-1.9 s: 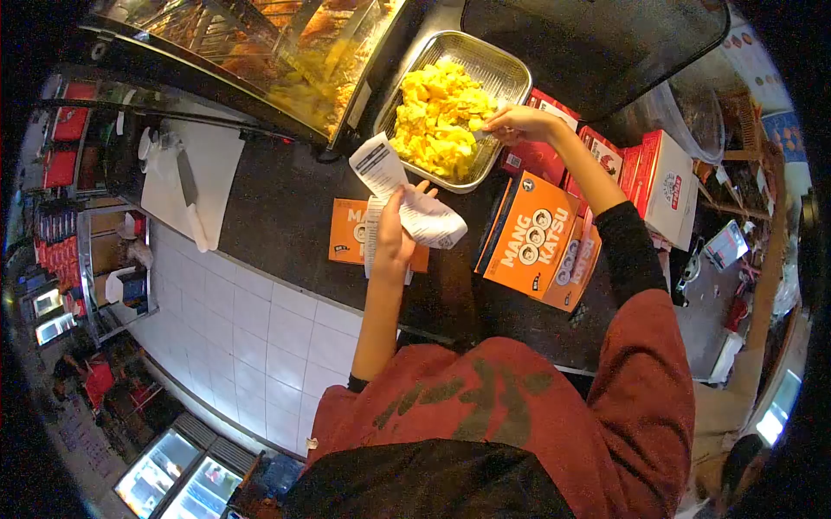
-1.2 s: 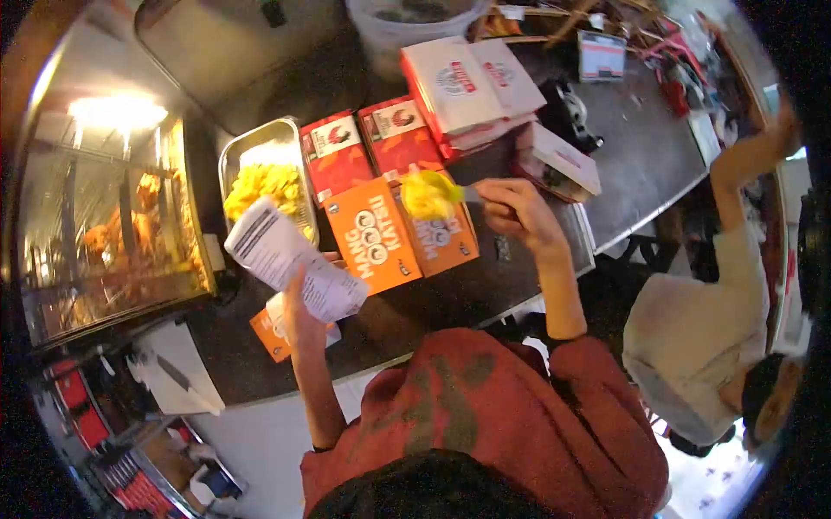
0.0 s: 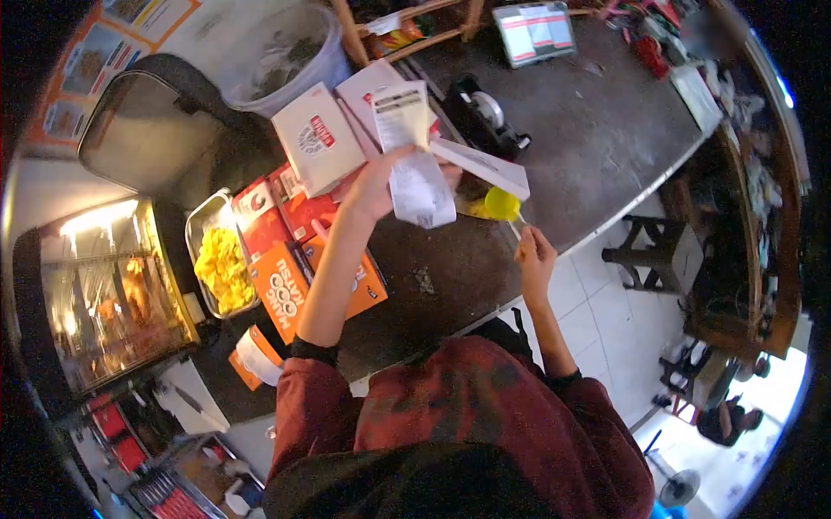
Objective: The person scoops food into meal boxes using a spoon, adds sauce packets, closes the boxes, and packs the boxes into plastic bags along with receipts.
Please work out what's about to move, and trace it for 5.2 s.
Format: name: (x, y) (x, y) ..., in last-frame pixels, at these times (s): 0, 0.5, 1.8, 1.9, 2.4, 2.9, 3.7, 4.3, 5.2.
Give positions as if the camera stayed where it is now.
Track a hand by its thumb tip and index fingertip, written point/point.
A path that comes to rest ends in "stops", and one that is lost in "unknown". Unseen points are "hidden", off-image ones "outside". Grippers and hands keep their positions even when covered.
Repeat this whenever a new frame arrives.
long printed receipt: (413, 158) (221, 351) (494, 209) (478, 223) (448, 211) (423, 233) (622, 150) (616, 119) (561, 177)
white and red meal box: (483, 178) (376, 247) (593, 163) (601, 156) (605, 136) (605, 136) (614, 123) (626, 121) (606, 120)
orange sauce packet: hidden hidden hidden hidden hidden outside (670, 129) (642, 131) hidden
left hand: (411, 145)/(438, 148) (190, 372)/(211, 323) (444, 222)/(466, 177) (428, 242)/(452, 195) (409, 235)/(431, 199) (383, 264)/(406, 225) (632, 172)/(621, 158) (614, 103)/(618, 107) (564, 196)/(548, 168)
right hand: (530, 229)/(524, 226) (231, 273)/(239, 280) (603, 145)/(598, 133) (613, 132)/(606, 119) outside outside (679, 124)/(680, 123) (650, 119)/(650, 117) (574, 176)/(573, 166)

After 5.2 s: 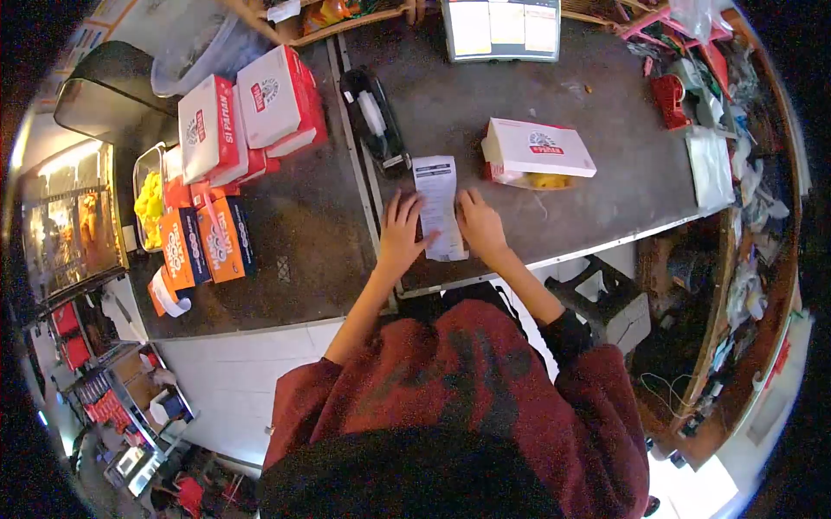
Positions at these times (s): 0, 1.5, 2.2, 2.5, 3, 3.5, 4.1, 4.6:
white and red meal box: (538, 153) (545, 168) (542, 172) (543, 172) (543, 175) (583, 183) (656, 159) (661, 155)
left hand: (436, 231)/(422, 195) (506, 144)/(487, 155) (512, 176)/(493, 175) (510, 178)/(498, 154) (548, 208)/(551, 173) (568, 206)/(593, 183) (657, 187)/(670, 171) (666, 181)/(677, 164)
right hand: (463, 210)/(465, 199) (585, 147)/(580, 148) (581, 150)/(580, 147) (533, 73)/(531, 57) (559, 173)/(543, 136) (600, 214)/(597, 173) (688, 107)/(687, 107) (691, 140)/(691, 139)

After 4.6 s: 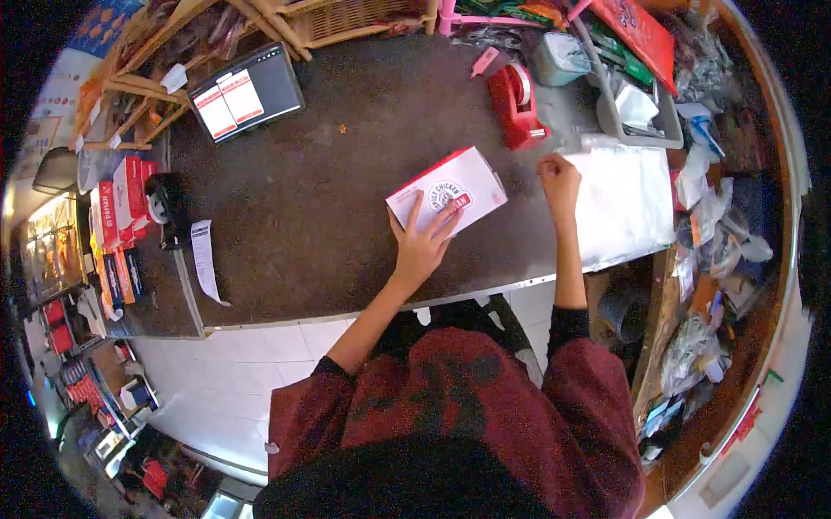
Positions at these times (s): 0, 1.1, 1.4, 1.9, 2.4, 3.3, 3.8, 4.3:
long printed receipt: (205, 261) (205, 261) (205, 272) (291, 235) (287, 243) stops
clear plastic carrier bag: hidden (623, 202) (618, 200) (617, 181) (556, 276) (573, 229) (568, 345) (515, 334)
left hand: (448, 238)/(462, 211) (248, 254)/(234, 255) (231, 251)/(210, 254) (322, 215)/(308, 203) (490, 300)/(494, 278) (543, 267)/(542, 260) (582, 350)/(570, 349) (488, 356)/(467, 333)
right hand: (540, 161)/(544, 159) (607, 225)/(618, 205) (609, 213)/(611, 208) (620, 190)/(623, 191) (591, 271)/(606, 254) (611, 175)/(597, 186) (588, 328)/(594, 324) (559, 263)/(585, 241)

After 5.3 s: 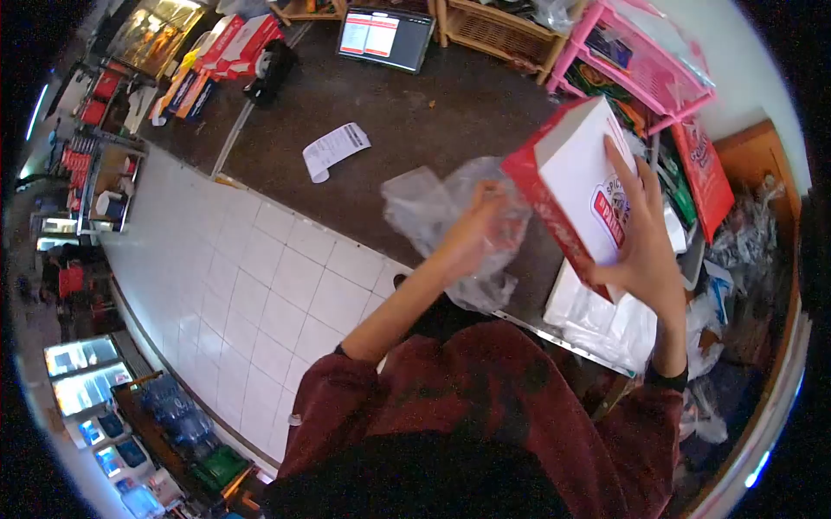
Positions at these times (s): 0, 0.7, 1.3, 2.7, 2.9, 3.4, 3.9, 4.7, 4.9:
white and red meal box: (582, 195) (501, 263) (556, 220) (513, 219) (501, 227) (500, 226) (498, 226) (488, 256) (504, 281)
clear plastic carrier bag: (454, 227) (535, 267) (584, 223) (510, 231) (497, 232) (498, 259) (503, 229) (503, 260) (546, 345)
small clear plastic packet: hidden hidden hidden hidden (671, 194) (518, 235) hidden hidden hidden
left hand: (496, 193)/(501, 190) (500, 235)/(488, 227) (486, 174)/(468, 165) (467, 242)/(459, 209) (453, 233)/(445, 216) (468, 264)/(466, 227) (433, 235)/(417, 190) (502, 289)/(509, 260) (531, 340)/(557, 333)
right hand: (590, 266)/(616, 149) (499, 286)/(474, 248) (675, 249)/(666, 238) (601, 243)/(599, 230) (686, 222)/(693, 215) (520, 238)/(517, 213) (612, 297)/(620, 278) (531, 308)/(543, 249) (505, 322)/(483, 267)

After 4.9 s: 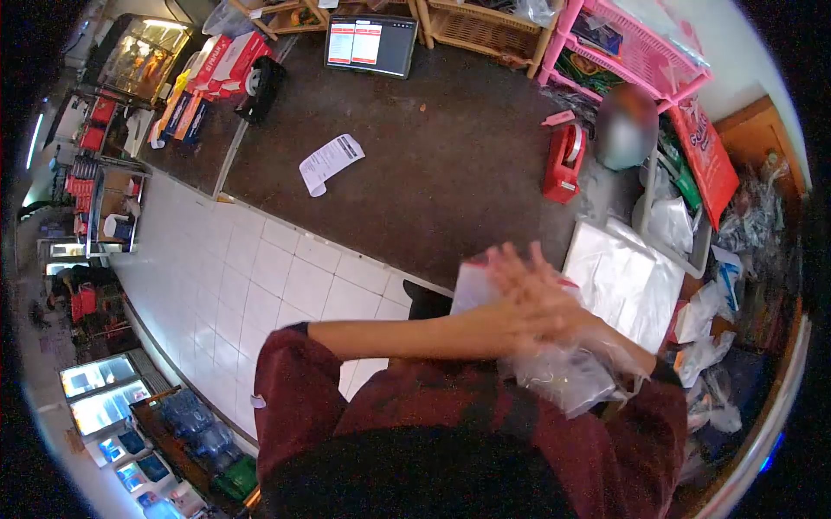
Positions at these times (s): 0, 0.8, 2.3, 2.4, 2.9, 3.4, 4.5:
white and red meal box: (500, 288) (488, 290) (512, 245) (508, 246) (503, 247) (501, 244) (496, 243)
clear plastic carrier bag: (545, 350) (468, 293) (527, 243) (520, 244) (510, 254) (493, 230) (489, 256)
left hand: (530, 346)/(555, 338) (440, 231)/(472, 231) (494, 262)/(494, 239) (488, 264)/(493, 242) (477, 254)/(486, 234) (487, 240)/(473, 231) (482, 260)/(477, 235)
right hand: (504, 327)/(478, 275) (460, 283)/(452, 266) (653, 138)/(653, 136) (664, 143)/(665, 141) (514, 264)/(508, 250) (490, 253)/(492, 244) (505, 253)/(501, 248)

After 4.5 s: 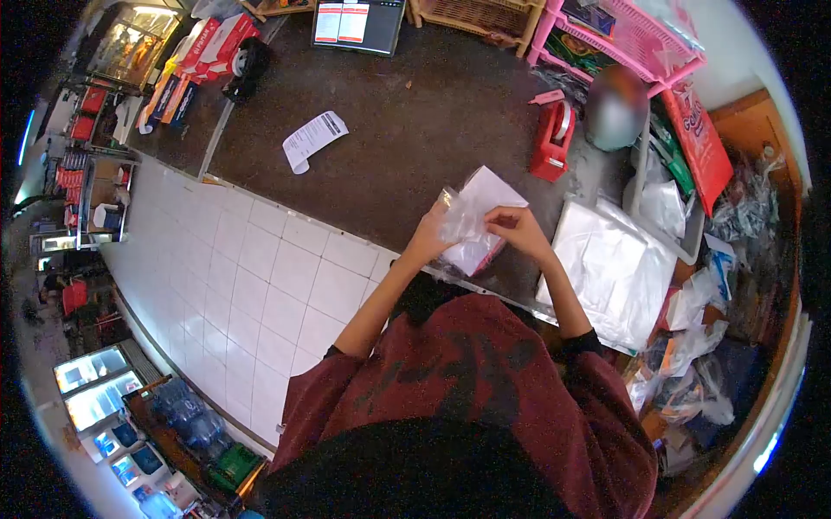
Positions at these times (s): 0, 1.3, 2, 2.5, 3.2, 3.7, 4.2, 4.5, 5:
long printed receipt: (313, 139) (315, 137) (474, 117) (500, 215) (499, 220) (500, 214) (504, 222) (504, 222) (490, 226)
clear plastic carrier bag: (470, 227) (445, 209) (445, 209) (445, 209) (445, 209) (445, 209) (445, 209) (445, 209) (453, 240)
left hand: (465, 235)/(460, 209) (350, 137)/(336, 117) (484, 91)/(480, 72) (497, 201)/(492, 173) (497, 219)/(496, 192) (501, 185)/(479, 166) (551, 172)/(553, 177) (556, 166)/(551, 170) (484, 168)/(482, 164)
right hand: (489, 228)/(485, 223) (571, 156)/(572, 156) (574, 167)/(589, 149) (524, 237)/(542, 211) (494, 181)/(524, 162) (565, 151)/(569, 155) (544, 247)/(547, 249) (550, 242)/(551, 233) (486, 262)/(497, 282)

